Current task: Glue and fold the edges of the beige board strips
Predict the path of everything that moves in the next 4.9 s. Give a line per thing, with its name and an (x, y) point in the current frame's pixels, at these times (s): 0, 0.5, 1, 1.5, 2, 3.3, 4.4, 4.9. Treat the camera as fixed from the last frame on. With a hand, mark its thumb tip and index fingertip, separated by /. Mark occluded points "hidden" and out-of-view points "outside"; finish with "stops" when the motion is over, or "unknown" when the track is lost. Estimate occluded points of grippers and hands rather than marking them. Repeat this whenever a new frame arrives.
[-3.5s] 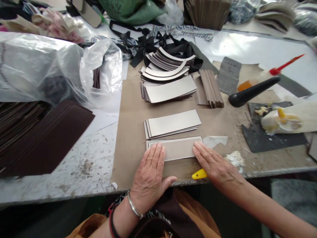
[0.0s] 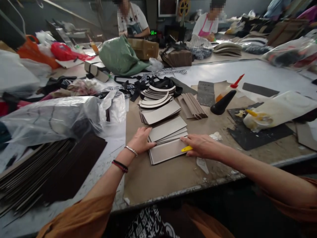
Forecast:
yellow-handled glue brush: (191, 148) (191, 148) (190, 143) (211, 133) (208, 142) (206, 161) (276, 115) (290, 113)
stack of plain beige boards: (167, 131) (154, 134) (116, 159) (130, 179) (165, 176) (187, 165) stops
stack of lined beige boards: (169, 151) (168, 151) (168, 145) (170, 141) stops
beige rectangular board: (167, 128) (154, 132) (115, 156) (130, 177) (165, 173) (187, 162) stops
left hand: (154, 143)/(152, 129) (139, 146)/(138, 132) (101, 178)/(97, 162) (110, 200)/(108, 178) (143, 192)/(145, 171) (171, 177)/(166, 159) unknown
right hand: (189, 154)/(181, 140) (189, 152)/(181, 140) (186, 147)/(181, 136) (201, 132)/(199, 122) (202, 141)/(198, 139) (194, 157)/(196, 160) (268, 116)/(266, 118) (277, 113)/(289, 122)

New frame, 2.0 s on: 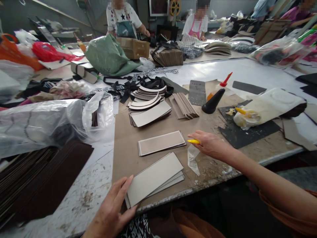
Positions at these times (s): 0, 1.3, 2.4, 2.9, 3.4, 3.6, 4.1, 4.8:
yellow-handled glue brush: (198, 142) (195, 163) (263, 113) (275, 110) (218, 152) (187, 175) (206, 163) (192, 192)
stack of plain beige boards: (155, 181) (179, 166) stops
beige rectangular board: (154, 178) (179, 164) stops
left hand: (130, 200)/(132, 178) (161, 182)/(156, 163) unknown
right hand: (193, 142)/(188, 140) (182, 161)/(185, 163) (255, 114)/(254, 115) (263, 110)/(275, 120) unknown

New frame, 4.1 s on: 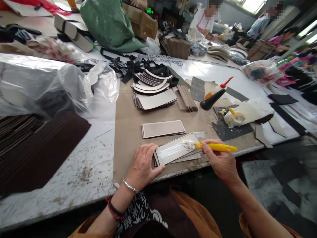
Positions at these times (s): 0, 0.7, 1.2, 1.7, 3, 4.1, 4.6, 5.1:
yellow-handled glue brush: (209, 146) (199, 166) (200, 173) (189, 159) (215, 156) (198, 110) (204, 110) (224, 130)
right hand: (202, 145)/(202, 144) (194, 164)/(188, 160) (189, 172)/(184, 167) (184, 157)/(181, 156) (208, 155)/(206, 152) (200, 110)/(196, 109) (207, 109)/(203, 111) (223, 123)/(216, 119)

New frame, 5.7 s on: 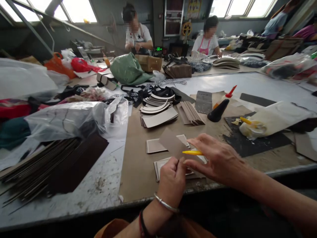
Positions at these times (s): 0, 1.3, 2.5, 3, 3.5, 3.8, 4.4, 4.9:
yellow-handled glue brush: (199, 153) (205, 184) (184, 169) (183, 171) (181, 173) (181, 173) (215, 158) (213, 161)
tan lining strip: (173, 144) (186, 176) (175, 167) (174, 168) (174, 168) (174, 167) (180, 167) (181, 167)
left hand: (185, 158)/(187, 164) (171, 187)/(172, 180) (160, 179)/(156, 162) (160, 180)/(156, 163) (161, 181)/(157, 163) (160, 181)/(160, 169) (160, 180)/(162, 172) (160, 179)/(162, 171)
right hand: (189, 161)/(189, 146) (200, 185)/(193, 170) (185, 170)/(176, 161) (183, 170)/(176, 160) (179, 165)/(176, 162) (179, 165)/(176, 163) (205, 157)/(207, 160) (205, 168)/(196, 150)

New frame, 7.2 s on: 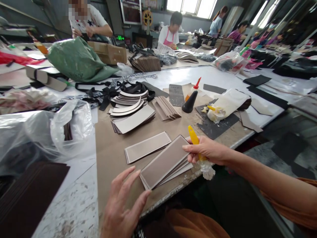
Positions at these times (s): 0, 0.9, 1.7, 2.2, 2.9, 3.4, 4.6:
yellow-handled glue brush: (200, 152) (171, 143) (160, 136) (171, 126) (180, 129) (180, 134) (184, 126)
beige rectangular board: (165, 162) (142, 173) (146, 169) (152, 149) (144, 137) (148, 137) (147, 140)
tan lining strip: (165, 162) (140, 175) (144, 174) (151, 150) (144, 137) (147, 137) (147, 140)
left hand: (144, 189)/(140, 172) (144, 160)/(150, 158) (146, 157)/(151, 151) (156, 170)/(155, 163) (127, 144)/(127, 143) (132, 145)/(130, 143) (142, 158)/(133, 140)
right hand: (181, 149)/(188, 150) (147, 141)/(155, 144) (139, 140)/(148, 139) (154, 123)/(162, 122) (164, 127)/(170, 124) (164, 130)/(171, 129) (175, 130)/(177, 132)

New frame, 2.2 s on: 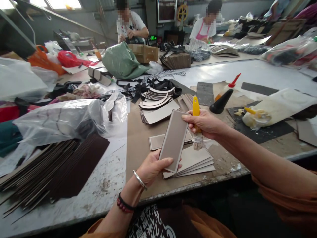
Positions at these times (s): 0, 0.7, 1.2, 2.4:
yellow-handled glue brush: (197, 122) (206, 126) (205, 131) (210, 125)
beige rectangular board: (174, 141) (169, 128) (171, 129) (170, 133)
tan lining strip: (174, 141) (169, 128) (171, 129) (170, 133)
left hand: (177, 159)/(176, 154) (154, 131)/(153, 131) (158, 133)/(156, 132) (163, 149)/(157, 132)
right hand: (180, 117)/(187, 117) (189, 122)/(196, 120) (189, 124)/(196, 126) (200, 128)/(202, 130)

